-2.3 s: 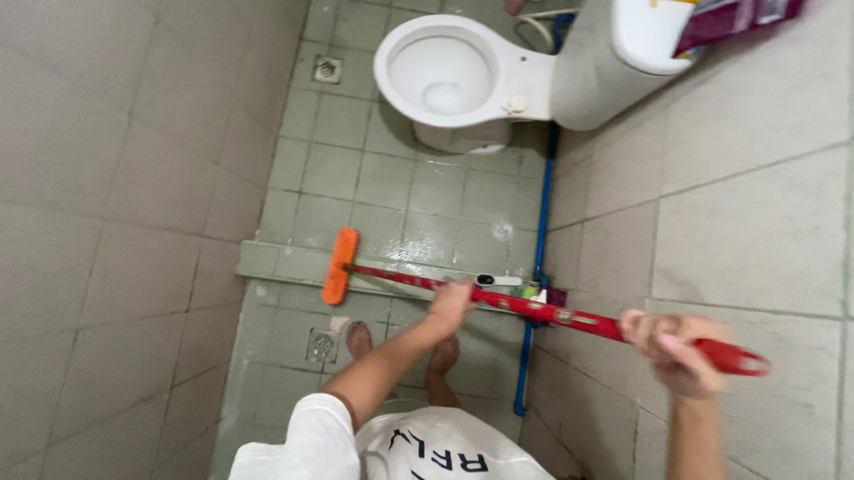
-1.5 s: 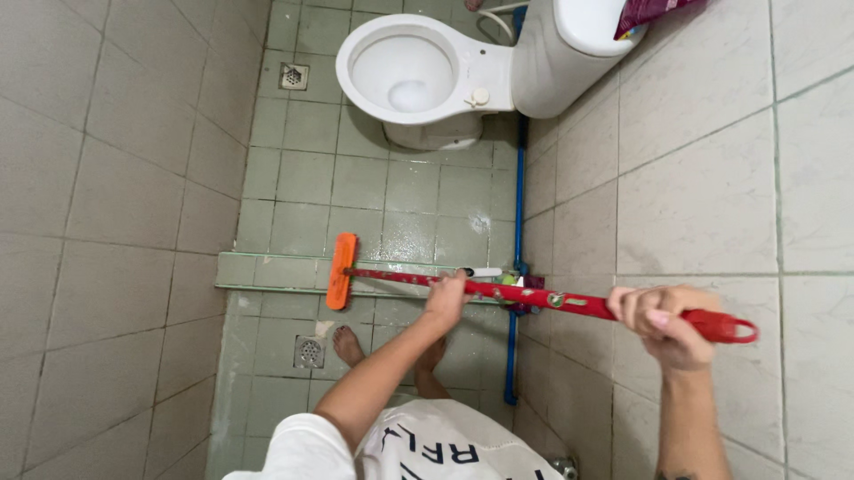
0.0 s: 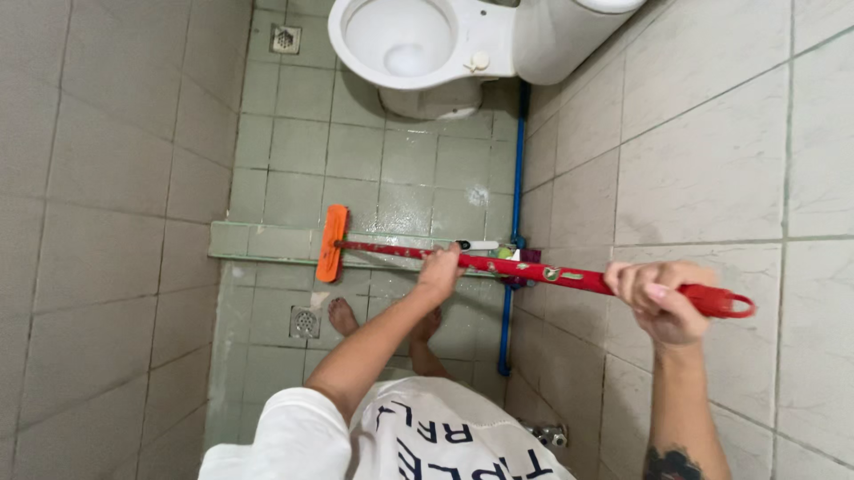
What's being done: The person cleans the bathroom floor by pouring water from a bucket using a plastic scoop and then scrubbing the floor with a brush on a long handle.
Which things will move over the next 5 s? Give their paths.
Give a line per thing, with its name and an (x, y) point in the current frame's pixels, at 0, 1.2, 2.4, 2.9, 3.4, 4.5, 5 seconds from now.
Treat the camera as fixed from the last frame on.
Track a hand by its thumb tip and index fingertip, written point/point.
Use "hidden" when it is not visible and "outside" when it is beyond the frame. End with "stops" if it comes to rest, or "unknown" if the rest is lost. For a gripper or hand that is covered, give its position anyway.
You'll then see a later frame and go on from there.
orange scrub brush with long red handle: (487, 264) (560, 279) (558, 277) (400, 257) (426, 258) (419, 258) (554, 274)
left hand: (464, 271)/(457, 252) (547, 286)/(538, 266) (541, 284)/(534, 267) (383, 263)/(377, 246) (406, 257)/(405, 248) (403, 266)/(395, 247) (543, 283)/(531, 263)
right hand: (658, 290)/(674, 307) (808, 330)/(821, 351) (827, 333)/(836, 360) (501, 282)/(519, 294) (557, 288)/(564, 303) (545, 289)/(567, 295) (805, 333)/(833, 352)

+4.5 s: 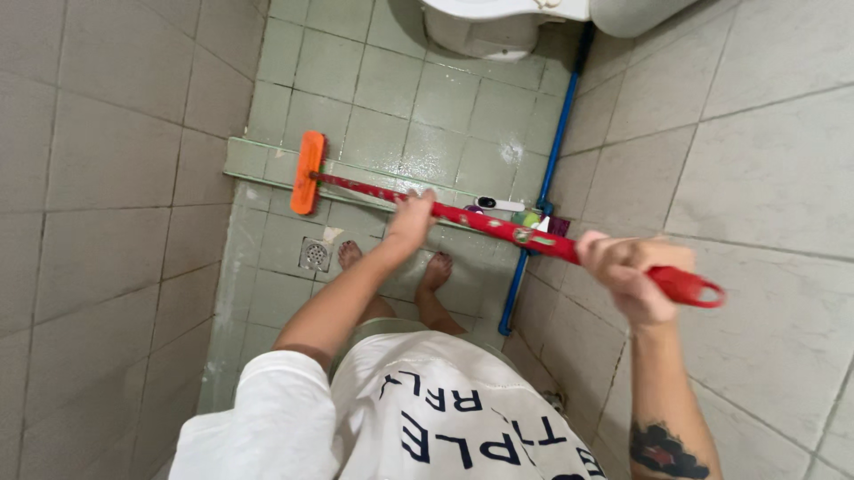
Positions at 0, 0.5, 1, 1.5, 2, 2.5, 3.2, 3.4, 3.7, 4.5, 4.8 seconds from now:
orange scrub brush with long red handle: (460, 217) (599, 255) (592, 255) (628, 258) (576, 246) (617, 255) (424, 196) (448, 199) (399, 194) (414, 158) (440, 171)
left hand: (432, 221)/(426, 200) (579, 261)/(570, 239) (561, 259)/(555, 237) (609, 263)/(601, 245) (545, 249)/(536, 228) (597, 262)/(589, 243) (404, 205)/(396, 187) (428, 208)/(419, 188) (391, 206)/(383, 184) (416, 174)/(417, 162) (433, 191)/(436, 177)
right hand: (620, 275)/(643, 286) outside outside outside (852, 335)/outside outside (560, 240)/(585, 248) (608, 235)/(630, 250) (526, 224)/(546, 237) (519, 213)/(520, 241) (518, 198)/(529, 225)

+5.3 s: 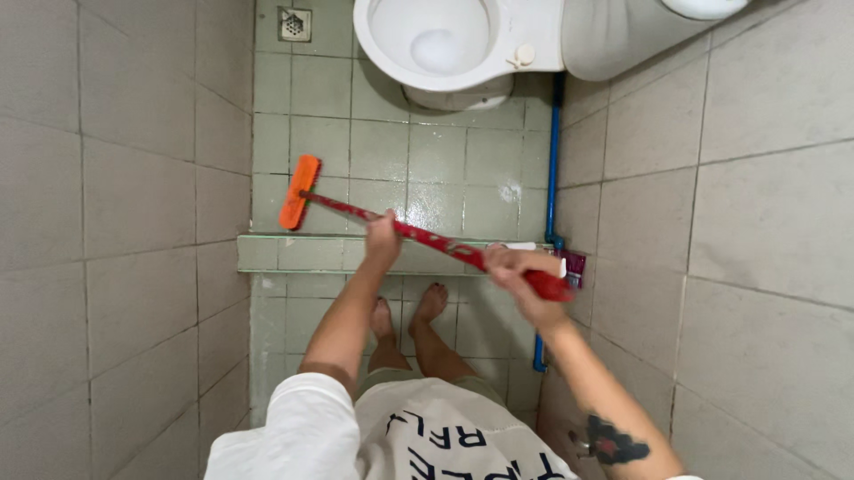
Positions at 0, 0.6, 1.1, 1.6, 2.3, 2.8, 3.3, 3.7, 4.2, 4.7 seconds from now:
orange scrub brush with long red handle: (414, 233) (465, 219) (400, 223) (465, 221) (450, 232) (430, 232) (441, 245) (475, 306) (487, 305) (483, 311)
white plastic water scoop: hidden hidden hidden hidden (517, 468) (517, 468) (517, 444) (517, 457) (502, 457) (510, 459)
left hand: (399, 234)/(394, 221) (448, 222)/(444, 212) (379, 224)/(381, 218) (442, 223)/(442, 214) (418, 239)/(424, 223) (414, 230)/(413, 223) (424, 242)/(421, 237) (457, 307)/(457, 298) stops
right hand: (501, 272)/(518, 287) (586, 249)/(605, 263) (485, 253)/(502, 267) (582, 264)/(598, 280) (561, 282)/(571, 277) (535, 360)/(533, 355) (497, 426)/(504, 419) (505, 463)/(529, 468) (508, 460)/(527, 468) (506, 462)/(504, 474)

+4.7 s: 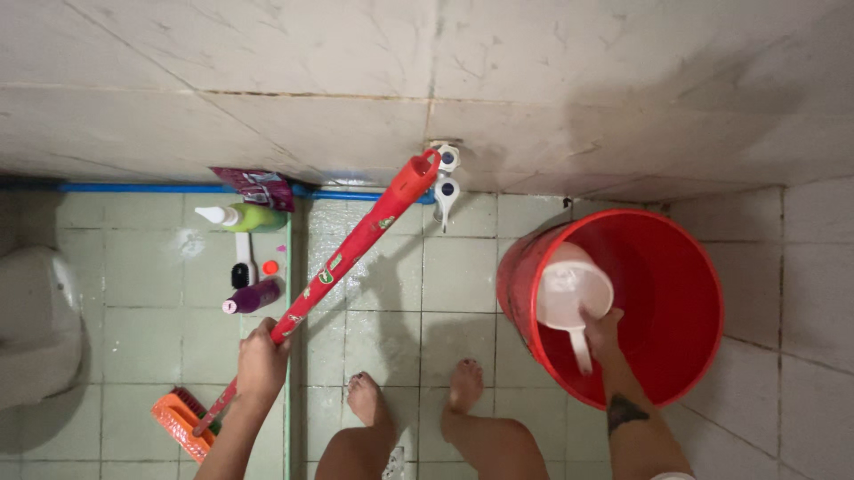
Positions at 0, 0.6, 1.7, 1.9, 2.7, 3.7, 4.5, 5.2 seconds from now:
orange scrub brush with long red handle: (310, 296) (299, 331) (267, 343) (267, 345) (262, 345) (273, 336) (311, 349) (249, 393)
white plastic water scoop: (574, 291) (575, 324) (191, 332) (110, 353) (119, 366) (391, 404) (402, 433) (402, 433)
left hand: (288, 335)/(279, 331) (280, 355)/(266, 342) (248, 357)/(238, 348) (247, 358)/(236, 347) (242, 363)/(231, 354) (254, 355)/(243, 342) (292, 364)/(282, 352) (297, 374)/(285, 366)
right hand: (579, 295)/(601, 298) (557, 335)/(553, 340) (304, 326)/(303, 336) (284, 339)/(281, 343) (294, 343)/(296, 344) (454, 377)/(455, 379) (471, 356)/(463, 333) (240, 470)/(269, 438)

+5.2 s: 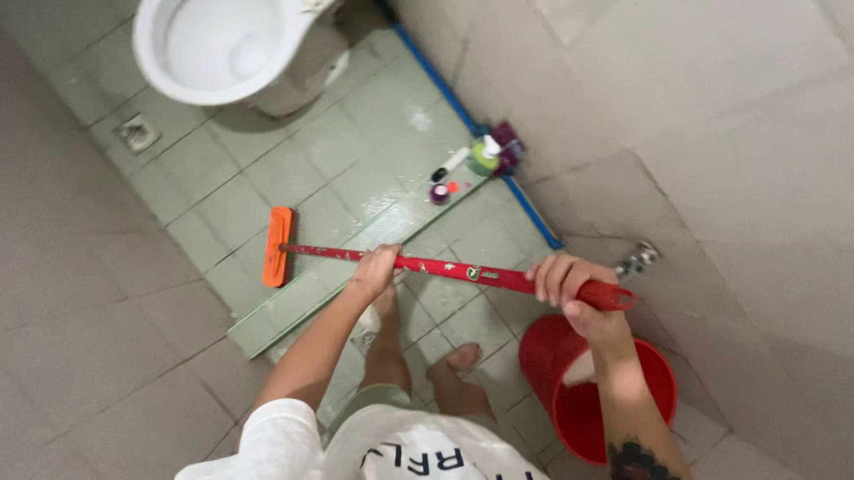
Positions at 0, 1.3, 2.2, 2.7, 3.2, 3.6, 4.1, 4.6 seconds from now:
orange scrub brush with long red handle: (424, 265) (533, 197) (551, 200) (506, 184) (463, 178) (490, 191) (507, 191) (529, 201)
left hand: (400, 272)/(395, 260) (508, 204)/(514, 183) (515, 207)/(522, 195) (464, 188)/(469, 177) (430, 175)/(438, 161) (452, 188)/(459, 180) (471, 192)/(480, 173) (494, 198)/(495, 195)
right hand: (564, 309)/(568, 303) (718, 269)/(726, 289) (733, 282)/(733, 301) (668, 258)/(668, 273) (570, 267)/(571, 279) (606, 269)/(611, 284) (631, 270)/(639, 278) (674, 278)/(677, 289)

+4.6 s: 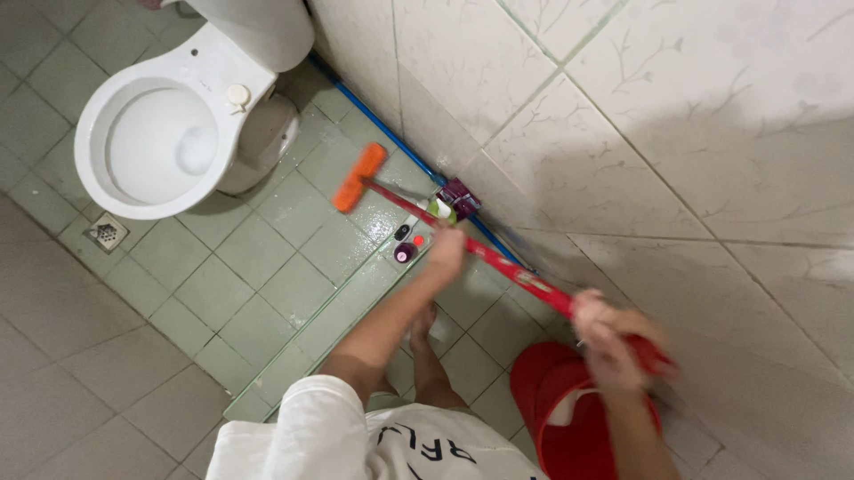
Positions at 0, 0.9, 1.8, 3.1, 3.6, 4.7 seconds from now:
orange scrub brush with long red handle: (480, 251) (472, 231) (438, 191) (421, 181) (394, 180) (396, 176)
left hand: (456, 242)/(458, 238) (451, 223)/(454, 212) (430, 195)/(427, 184) (419, 182)/(420, 171) (407, 170)/(397, 164) (398, 173)/(394, 155)
right hand: (602, 329)/(607, 339) (591, 305)/(604, 306) (517, 243)/(528, 246) (472, 257)/(491, 265) (422, 275)/(445, 270) (424, 251)/(446, 257)

